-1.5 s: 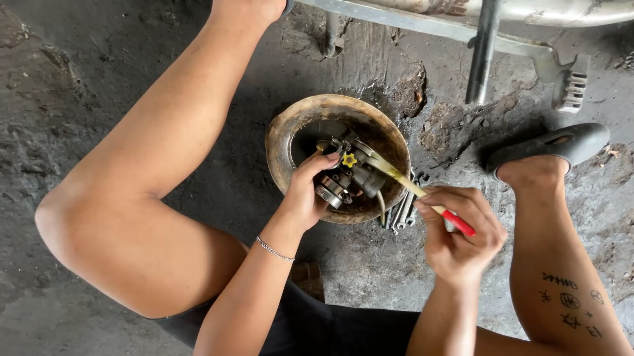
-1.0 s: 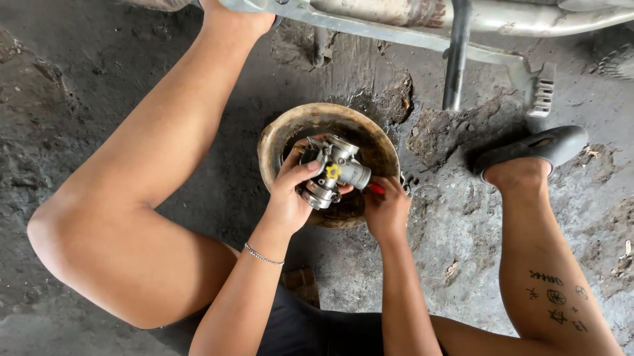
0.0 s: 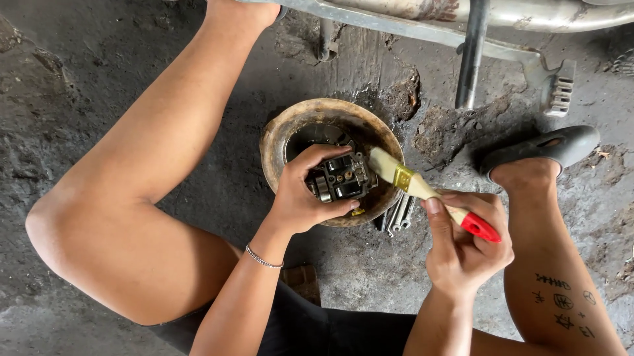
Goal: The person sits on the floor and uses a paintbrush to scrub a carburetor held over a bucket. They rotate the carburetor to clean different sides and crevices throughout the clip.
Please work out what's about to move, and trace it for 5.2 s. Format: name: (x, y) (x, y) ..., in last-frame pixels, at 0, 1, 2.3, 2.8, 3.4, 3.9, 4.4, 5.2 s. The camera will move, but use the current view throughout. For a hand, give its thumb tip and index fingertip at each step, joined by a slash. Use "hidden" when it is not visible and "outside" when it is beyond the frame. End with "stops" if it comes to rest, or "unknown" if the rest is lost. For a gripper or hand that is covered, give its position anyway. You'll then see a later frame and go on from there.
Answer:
metal carburetor with yellow knob: (340, 177) (336, 176) (336, 175) (337, 176) (351, 190) (317, 150) (322, 155) (367, 179)
paintbrush with red-tipped handle: (430, 195) (414, 206) (413, 205) (415, 202) (449, 217) (408, 187) (348, 201) (459, 242)
left hand: (357, 201)/(349, 149) (349, 197)/(347, 148) (345, 196)/(348, 149) (349, 197)/(351, 150) (364, 216)/(370, 163) (312, 162)/(301, 133) (309, 157)/(309, 142) (375, 197)/(367, 154)
right hand: (432, 199)/(449, 198) (414, 205)/(418, 209) (415, 203)/(417, 207) (418, 201)/(421, 199) (428, 213)/(433, 212) (397, 184)/(396, 184) (346, 199)/(341, 198) (442, 241)/(456, 243)

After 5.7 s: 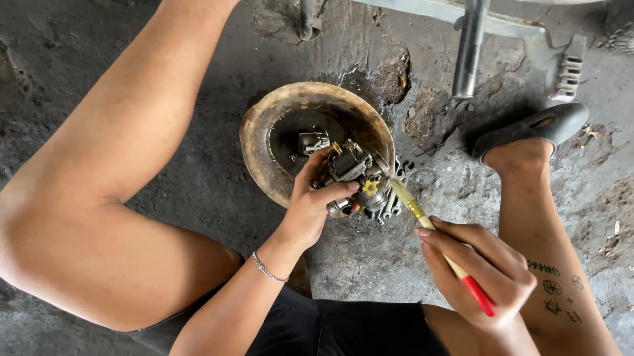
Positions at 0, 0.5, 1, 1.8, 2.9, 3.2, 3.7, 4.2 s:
metal carburetor with yellow knob: (354, 178) (355, 181) (353, 185) (361, 197) (362, 194) (352, 181) (337, 163) (324, 154)
paintbrush with red-tipped handle: (432, 231) (451, 236) (450, 225) (459, 224) (447, 221) (477, 224) (479, 199) (383, 167)
left hand: (355, 186)/(345, 150) (362, 207)/(357, 156) (349, 202)/(360, 153) (341, 206)/(368, 167) (342, 201)/(364, 163) (357, 206)/(346, 149) (329, 163)/(331, 143) (322, 163)/(313, 131)
right hand: (419, 238)/(423, 236) (430, 232)/(443, 231) (429, 216)/(440, 218) (434, 217)/(448, 216) (425, 219)/(433, 216) (450, 226)/(461, 219) (464, 191)/(469, 188) (370, 166)/(375, 161)

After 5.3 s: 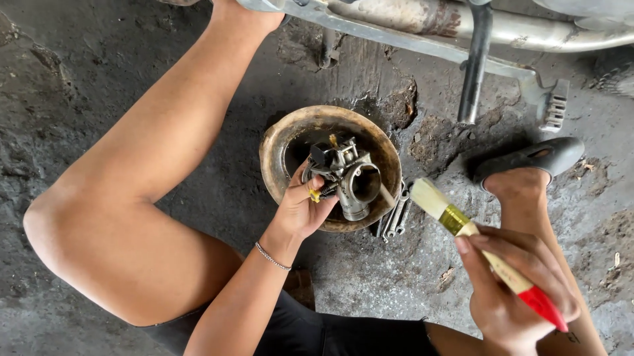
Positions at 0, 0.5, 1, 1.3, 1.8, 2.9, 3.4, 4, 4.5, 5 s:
metal carburetor with yellow knob: (343, 176) (348, 187) (347, 182) (345, 183) (349, 186) (349, 187) (348, 184) (341, 180) (304, 152) (268, 144)
paintbrush with red-tipped handle: (479, 247) (430, 240) (420, 240) (411, 243) (429, 237) (430, 223) (433, 223) (469, 217) (364, 190) (371, 173)
left hand: (322, 176)/(329, 153) (331, 169)/(343, 159) (337, 166)/(332, 159) (335, 165)/(329, 151) (340, 173)/(331, 151) (343, 175)/(336, 153) (338, 168)/(335, 154) (327, 161)/(346, 165) (279, 146)/(297, 146) (235, 138)/(263, 140)
right hand: (462, 237)/(478, 243) (405, 234)/(417, 231) (402, 241)/(406, 237) (396, 250)/(396, 244) (405, 239)/(411, 236) (423, 230)/(424, 223) (414, 223)/(421, 220) (454, 211)/(462, 207) (365, 197)/(357, 192) (369, 175)/(364, 171)

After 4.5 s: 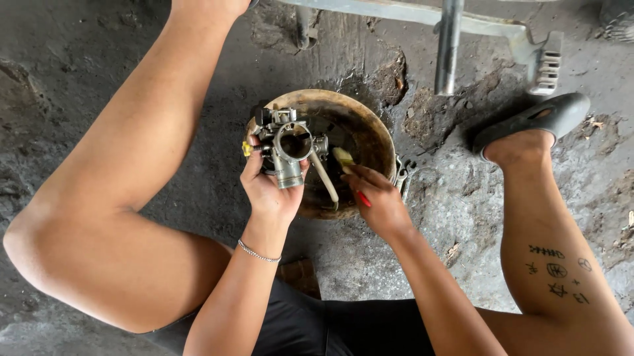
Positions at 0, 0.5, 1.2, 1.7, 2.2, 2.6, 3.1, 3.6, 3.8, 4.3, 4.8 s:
metal carburetor with yellow knob: (283, 143) (242, 139) (257, 154) (307, 167) (328, 174) (334, 173) (331, 177) (331, 174) (331, 174) (326, 173) (329, 165)
paintbrush with red-tipped handle: (352, 177) (357, 158) (307, 162) (397, 220) (402, 232) (397, 231) (395, 236) (405, 237) (393, 237) (390, 250) (400, 243)
left hand: (256, 141)/(275, 138) (206, 137)/(236, 136) (218, 150)/(240, 142) (284, 157)/(286, 146) (311, 156)/(312, 154) (324, 159)/(317, 148) (322, 161)/(325, 146) (316, 156)/(320, 159) (319, 158)/(323, 158) (311, 163)/(311, 150) (304, 152)/(338, 140)
right hand: (353, 184)/(345, 180) (355, 161)/(349, 157) (304, 165)/(295, 162) (397, 238)/(400, 230) (398, 246)/(391, 241) (391, 240)/(383, 236) (389, 245)/(382, 242) (405, 252)/(398, 251) (389, 250)/(384, 250) (389, 266)/(383, 266) (397, 258)/(391, 262)

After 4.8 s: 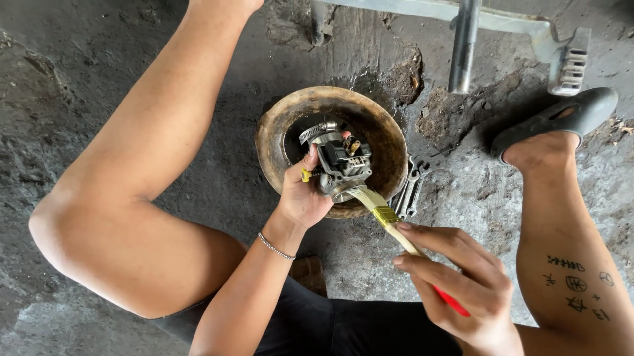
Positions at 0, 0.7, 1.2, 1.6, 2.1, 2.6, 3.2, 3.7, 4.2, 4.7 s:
metal carburetor with yellow knob: (338, 161) (332, 164) (318, 156) (289, 142) (312, 162) (328, 166) (329, 169) (331, 171) (329, 166) (329, 164)
paintbrush with red-tipped handle: (406, 243) (421, 245) (442, 216) (362, 156) (395, 163) (392, 232) (391, 251) (413, 247) (423, 236) (384, 232)
left hand: (313, 148)/(348, 136) (309, 146)/(339, 134) (294, 142)/(328, 130) (261, 132)/(287, 127) (289, 144)/(303, 140) (320, 163)/(335, 139) (318, 151)/(342, 144) (318, 155)/(329, 152) (316, 145)/(311, 164) (333, 155)/(323, 138)
right hand: (403, 258)/(396, 262) (424, 267)/(417, 271) (447, 232)/(444, 229) (365, 167)/(356, 166) (392, 169)/(393, 162) (390, 248)/(391, 245) (388, 271)/(386, 265) (411, 263)/(412, 262) (425, 251)/(424, 250) (382, 252)/(383, 246)

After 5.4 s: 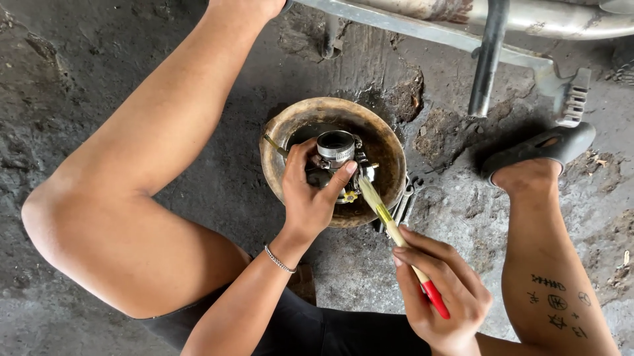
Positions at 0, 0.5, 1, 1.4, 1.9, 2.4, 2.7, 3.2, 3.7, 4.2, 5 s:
metal carburetor with yellow knob: (339, 167) (341, 167) (339, 167) (335, 165) (304, 152) (319, 173) (333, 192) (349, 202) (348, 202) (356, 206) (343, 185)
paintbrush with red-tipped handle: (400, 242) (397, 240) (392, 234) (384, 235) (373, 173) (379, 161) (456, 227) (427, 257) (443, 261) (438, 267) (422, 257)
left hand: (348, 165)/(322, 141) (345, 168)/(325, 143) (342, 167)/(323, 142) (335, 162)/(322, 141) (273, 135)/(295, 123) (287, 148)/(318, 132) (317, 171)/(341, 150) (341, 183)/(356, 170) (340, 183)/(356, 172) (357, 189)/(357, 177) (329, 161)/(356, 166)
right hand: (396, 256)/(399, 252) (391, 250)/(391, 246) (386, 249)/(389, 243) (378, 248)/(380, 241) (373, 179)/(370, 177) (378, 168)/(376, 164) (459, 243)/(467, 236) (423, 276)/(427, 273) (439, 280)/(441, 276) (436, 282)/(435, 281) (414, 272)/(417, 274)

